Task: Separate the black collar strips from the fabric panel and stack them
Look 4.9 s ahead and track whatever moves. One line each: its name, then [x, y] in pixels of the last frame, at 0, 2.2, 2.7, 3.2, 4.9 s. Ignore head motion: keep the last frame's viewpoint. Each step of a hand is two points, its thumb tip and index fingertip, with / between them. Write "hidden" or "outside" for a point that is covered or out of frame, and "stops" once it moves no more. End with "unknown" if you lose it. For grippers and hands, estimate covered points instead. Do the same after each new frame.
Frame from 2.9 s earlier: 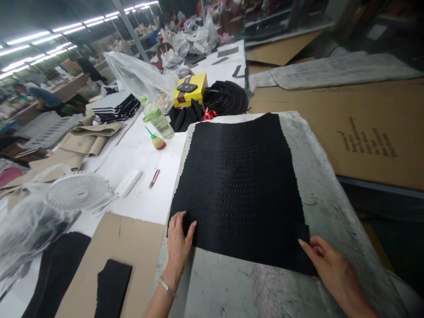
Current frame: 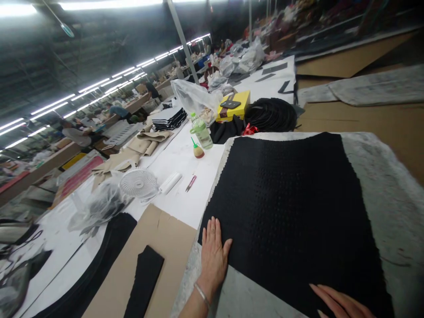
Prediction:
black curved collar strip: [140, 290] outside outside hidden outside
left hand: [226, 241]/[218, 221] [106, 292]/[104, 303] outside unknown

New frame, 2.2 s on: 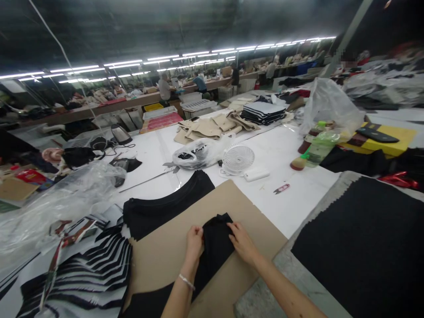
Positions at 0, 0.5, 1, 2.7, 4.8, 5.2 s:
black curved collar strip: [204, 261] [97, 299] outside outside outside outside
left hand: [207, 228]/[203, 234] [56, 282]/[51, 289] unknown
right hand: [233, 236]/[226, 224] [228, 236]/[224, 223] [224, 237]/[221, 226] outside unknown

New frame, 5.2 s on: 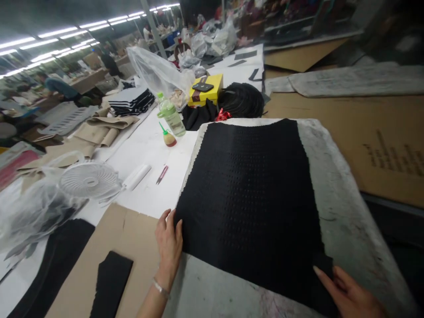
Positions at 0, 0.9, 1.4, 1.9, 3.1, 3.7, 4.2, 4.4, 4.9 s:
left hand: [182, 220]/[177, 210] [204, 235]/[193, 214] [203, 235]/[192, 213] [221, 270]/[225, 250] [228, 267]/[232, 250] [227, 265]/[231, 248] [219, 264]/[220, 245] [205, 253]/[204, 238] [177, 257]/[178, 244]

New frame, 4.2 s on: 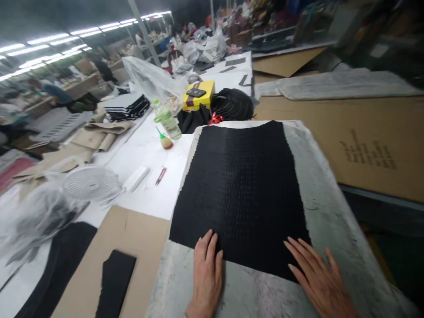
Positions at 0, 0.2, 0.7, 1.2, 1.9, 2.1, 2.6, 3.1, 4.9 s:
black curved collar strip: [115, 288] [115, 288] [115, 288] [115, 288] [115, 288] [115, 288] outside outside hidden
left hand: [213, 253]/[214, 236] [200, 245]/[199, 232] [175, 250]/[175, 239] outside outside outside [95, 292]/[105, 287] [89, 297]/[96, 295] unknown
right hand: [292, 266]/[284, 244] [291, 269]/[283, 244] [292, 274]/[282, 251] [202, 260]/[190, 246] [191, 258]/[186, 238] [183, 267]/[178, 245] [118, 297]/[118, 289] [104, 280]/[98, 271] outside

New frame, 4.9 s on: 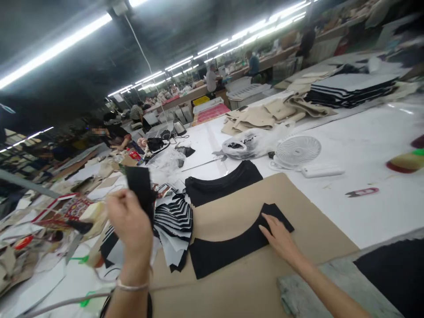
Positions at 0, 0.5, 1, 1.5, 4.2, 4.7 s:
black curved collar strip: [142, 199] outside outside outside outside outside
left hand: [146, 196]/[147, 198] outside outside [310, 276]/[294, 263] [412, 276]/[382, 255] outside
right hand: [262, 224]/[260, 214] outside outside unknown

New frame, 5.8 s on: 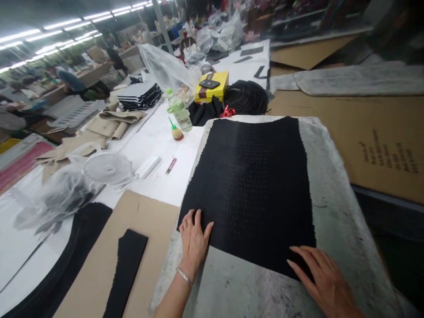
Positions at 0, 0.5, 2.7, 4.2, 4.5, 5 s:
black curved collar strip: [125, 278] [125, 278] outside outside outside hidden
left hand: [208, 222]/[199, 210] [220, 247]/[222, 231] [117, 259]/[124, 257] [101, 269]/[100, 269] [77, 279]/[81, 278] unknown
right hand: [292, 266]/[289, 250] [260, 266]/[245, 249] unknown

